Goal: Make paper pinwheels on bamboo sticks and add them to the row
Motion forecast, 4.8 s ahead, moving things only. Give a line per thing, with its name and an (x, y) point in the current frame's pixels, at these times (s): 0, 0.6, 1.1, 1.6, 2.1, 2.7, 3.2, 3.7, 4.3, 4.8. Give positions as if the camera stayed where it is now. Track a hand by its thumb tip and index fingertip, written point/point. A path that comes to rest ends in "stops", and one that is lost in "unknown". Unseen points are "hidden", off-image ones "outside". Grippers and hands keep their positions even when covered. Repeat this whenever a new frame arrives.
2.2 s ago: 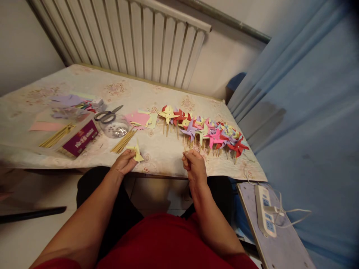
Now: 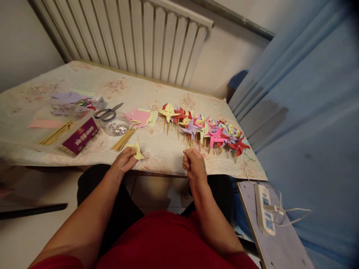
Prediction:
yellow paper pinwheel: (138, 152) (138, 152) (143, 143) (154, 133) stops
bamboo stick: (186, 155) (184, 155) (179, 155) (173, 154) (171, 154) (170, 154) (171, 155) (171, 155) (172, 156) (173, 158)
left hand: (138, 150)/(137, 148) (138, 150)/(138, 147) (142, 141)/(142, 140) (153, 133)/(156, 130) stops
right hand: (186, 151)/(186, 153) (184, 151)/(184, 153) (179, 152)/(179, 155) (173, 150)/(174, 154) (170, 150)/(171, 154) (169, 151)/(170, 154) stops

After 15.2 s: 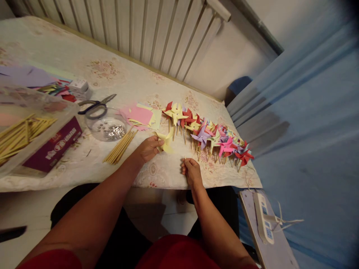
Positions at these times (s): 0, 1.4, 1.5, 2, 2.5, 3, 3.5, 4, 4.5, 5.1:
bamboo stick: (186, 167) (186, 168) (185, 168) (176, 162) (179, 163) (181, 163) stops
right hand: (184, 160)/(183, 161) (184, 160)/(183, 162) (184, 160)/(184, 162) (184, 154)/(186, 152) (175, 166)/(171, 166) (180, 159)/(180, 156) (180, 156)/(181, 158) stops

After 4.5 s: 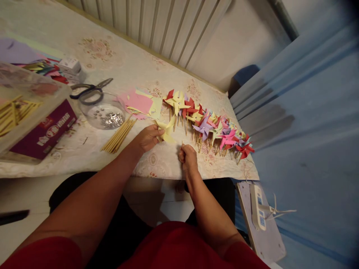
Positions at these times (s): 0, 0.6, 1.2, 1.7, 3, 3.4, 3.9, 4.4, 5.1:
yellow paper pinwheel: (167, 130) (167, 130) (168, 131) (168, 131) (168, 132) (168, 134) (163, 147) (171, 172) (177, 192)
bamboo stick: (182, 152) (183, 152) (184, 151) (184, 151) (183, 152) (182, 152) (181, 154) (199, 166) (198, 200)
left hand: (166, 132)/(168, 128) (166, 132)/(167, 128) (165, 132)/(167, 129) (167, 133)/(168, 128) (166, 133)/(167, 130) (166, 134)/(167, 132) (165, 148)/(165, 146) (180, 167)/(166, 167) (191, 184)/(173, 183)
right hand: (182, 144)/(184, 151) (183, 145)/(183, 150) (183, 145)/(181, 145) (183, 146)/(183, 148) (182, 146)/(183, 150) (182, 147)/(181, 149) (182, 148)/(179, 148) (202, 169)/(196, 160) (198, 208)/(197, 199)

